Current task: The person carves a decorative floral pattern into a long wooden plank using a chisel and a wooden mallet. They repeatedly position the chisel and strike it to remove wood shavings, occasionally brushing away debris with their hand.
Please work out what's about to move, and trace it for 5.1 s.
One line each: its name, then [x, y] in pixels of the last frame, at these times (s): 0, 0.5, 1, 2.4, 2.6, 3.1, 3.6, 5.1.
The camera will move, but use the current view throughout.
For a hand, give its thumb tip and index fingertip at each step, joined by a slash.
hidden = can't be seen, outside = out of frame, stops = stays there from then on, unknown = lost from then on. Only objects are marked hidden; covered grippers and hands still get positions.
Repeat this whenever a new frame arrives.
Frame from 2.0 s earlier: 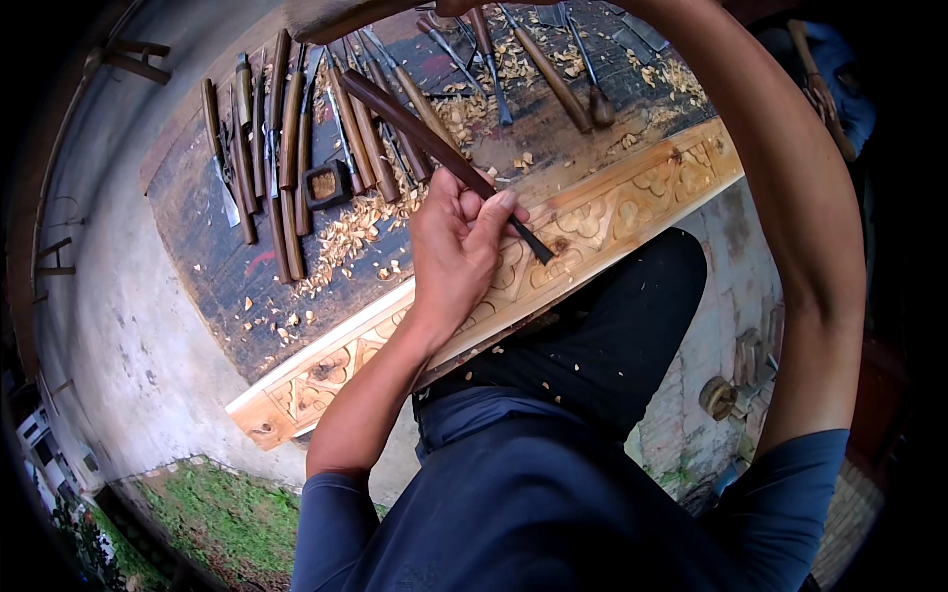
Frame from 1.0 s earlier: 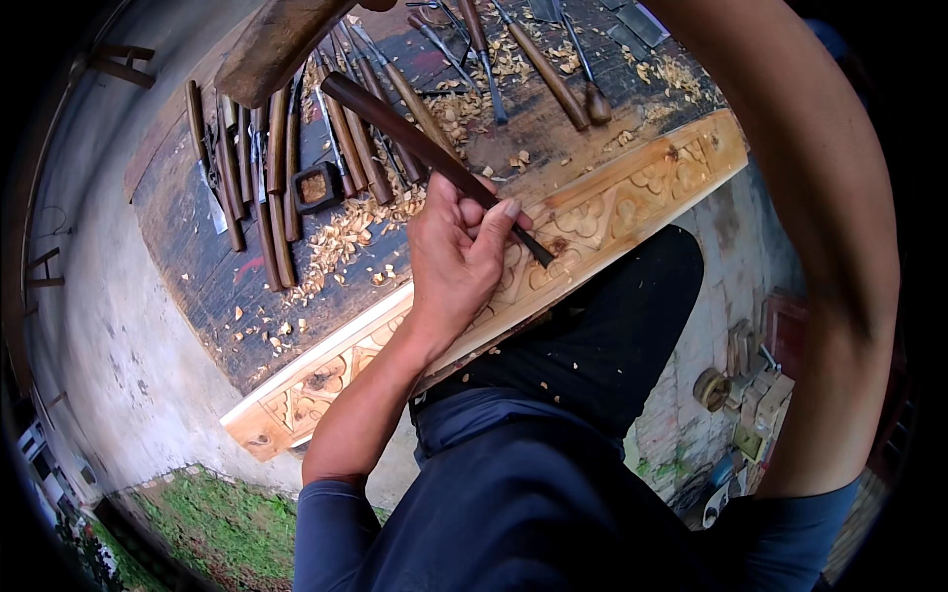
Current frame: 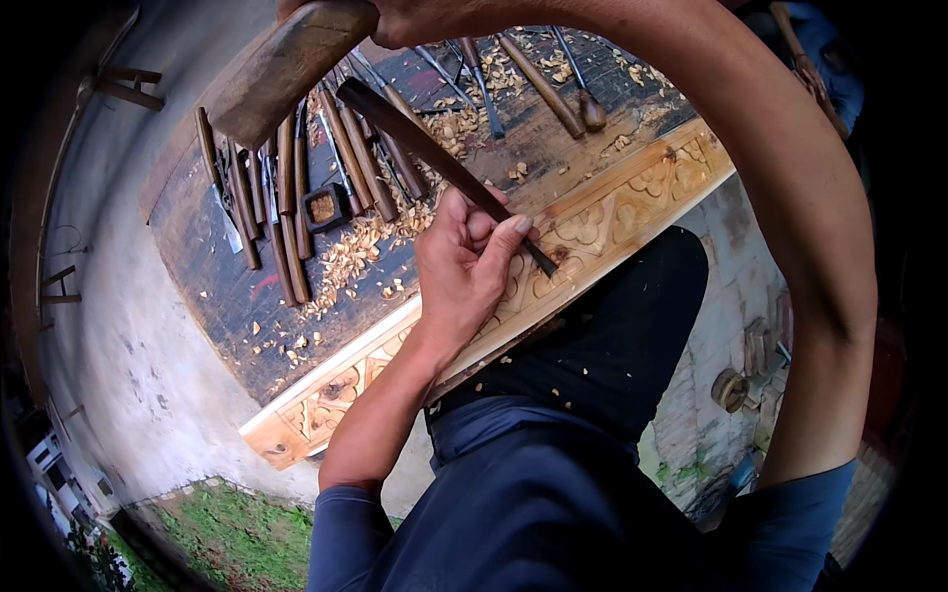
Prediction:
long chisel with dark reddish handle: [449, 167] [489, 139] [541, 131] [583, 130] [584, 130] [577, 134] [474, 184] [471, 151]
wooden mallet: [292, 71] [629, 17] [638, 22] hidden hidden hidden [682, 57] [618, 104]
left hand: [517, 220]/[498, 205] [529, 186]/[519, 172] [561, 178]/[556, 172] [584, 190]/[582, 180] [584, 191]/[581, 182] [580, 194]/[573, 188] [511, 247]/[508, 230] [512, 182]/[498, 168]
right hand: [380, 6]/outside [634, 52]/outside [634, 55]/outside [634, 40]/outside [643, 19]/outside [632, 25]/outside [683, 102]/[692, 44] [633, 136]/[637, 87]

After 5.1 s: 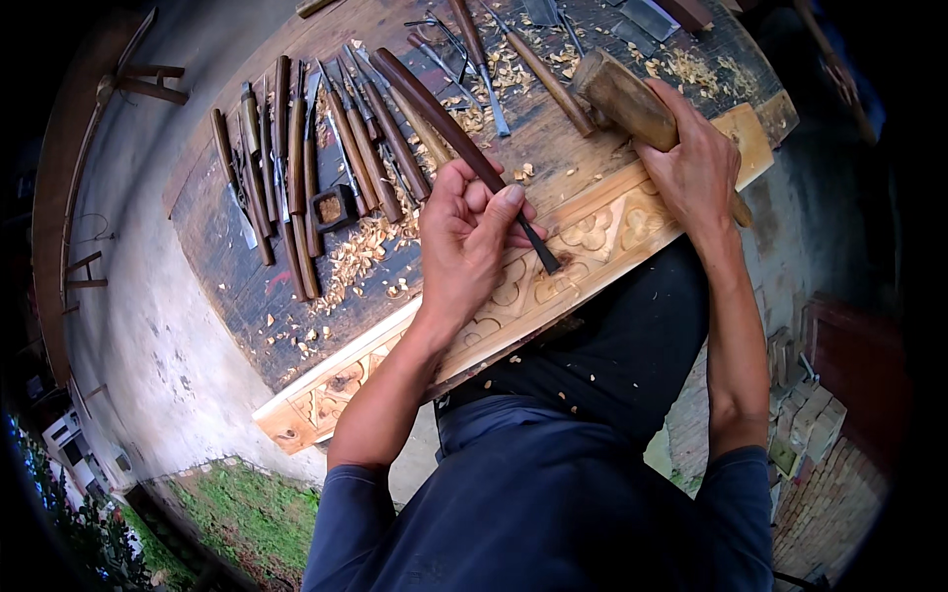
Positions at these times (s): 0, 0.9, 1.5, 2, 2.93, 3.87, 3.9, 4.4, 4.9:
long chisel with dark reddish handle: [471, 152] [472, 147] [475, 151] [473, 155] [475, 159] [526, 136] [525, 136] [562, 133] [561, 137]
wooden mallet: [630, 101] [452, 59] [317, 63] [319, 70] [344, 63] hidden hidden hidden hidden
left hand: [512, 185]/[500, 170] [523, 199]/[509, 180] [527, 199]/[513, 189] [522, 199]/[510, 188] [525, 206]/[513, 195] [555, 182]/[550, 164] [555, 182]/[549, 163] [576, 187]/[574, 166] [575, 185]/[570, 165]
right hand: [647, 135]/[649, 82] [517, 3]/outside outside outside/[357, 1] [417, 11]/[380, 12] [582, 13]/outside [578, 12]/outside outside [619, 13]/outside

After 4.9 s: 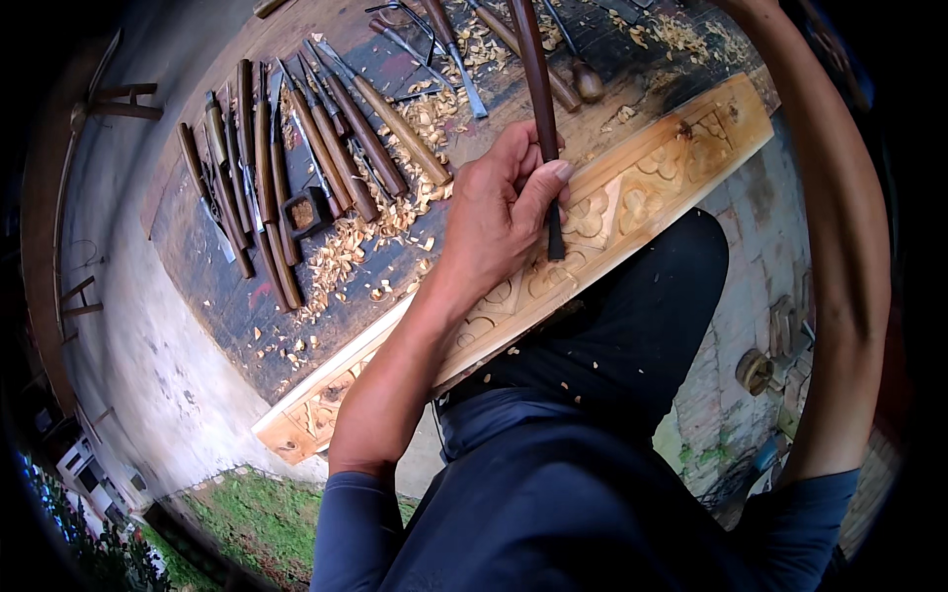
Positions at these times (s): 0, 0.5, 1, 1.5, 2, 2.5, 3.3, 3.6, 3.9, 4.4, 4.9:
long chisel with dark reddish handle: [544, 114] [542, 116] [545, 118] [558, 120] [491, 163] [447, 146] [453, 144] [456, 145] [453, 147] [630, 295] [456, 146]
wooden mallet: hidden hidden hidden hidden hidden outside outside outside [310, 7] [742, 74] [702, 177]
left hand: [563, 165]/[556, 144] [560, 170]/[550, 151] [558, 173]/[549, 152] [565, 181]/[552, 166] [530, 220]/[523, 203] [505, 188]/[493, 177] [512, 193]/[495, 188] [514, 193]/[498, 189] [514, 195]/[497, 188] [611, 351]/[614, 319] [501, 188]/[496, 175]
right hand: outside outside outside outside outside outside outside outside outside [753, 116]/[763, 45] [699, 207]/[729, 164]

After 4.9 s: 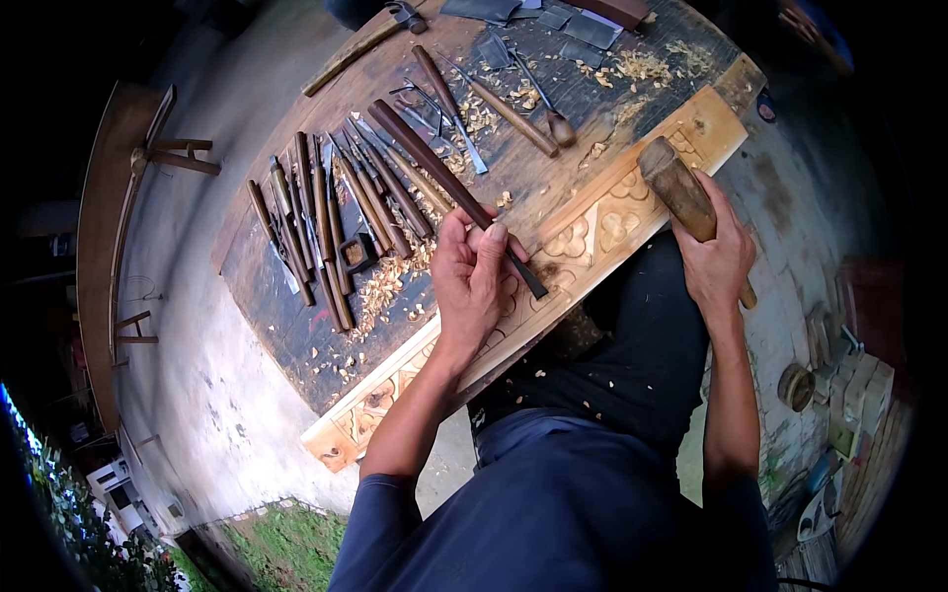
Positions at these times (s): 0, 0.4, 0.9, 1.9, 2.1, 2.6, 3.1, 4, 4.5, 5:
long chisel with dark reddish handle: [462, 195] [501, 168] [528, 161] [422, 277] [370, 299] [414, 211] [427, 177] [423, 189] stops
wooden mallet: [678, 189] [662, 191] [598, 50] [666, 200] [676, 232] [665, 228] [668, 230] stops
left hand: [497, 223]/[496, 215] [532, 214]/[527, 201] [549, 214]/[545, 198] [438, 306]/[453, 298] [387, 312]/[396, 310] [429, 229]/[415, 225] [458, 193]/[451, 170] [569, 327]/[566, 288] [563, 334]/[573, 293] [568, 295]/[580, 261]
right hand: [682, 218]/[699, 171] [670, 219]/[681, 169] [617, 96]/[602, 35] [679, 223]/[684, 166] [683, 254]/[706, 207] [683, 248]/[696, 203] stops

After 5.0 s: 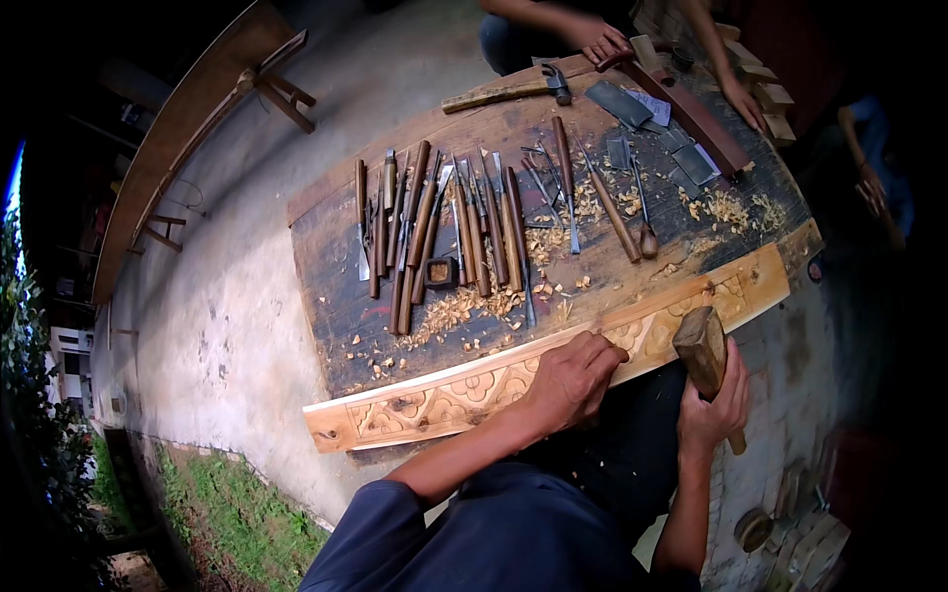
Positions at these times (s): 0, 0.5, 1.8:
slim chisel with brown handle: [398, 281] [398, 281] [389, 249]
left hand: [602, 378]/[623, 353] [578, 302]/[595, 280] [351, 251]/[346, 226]

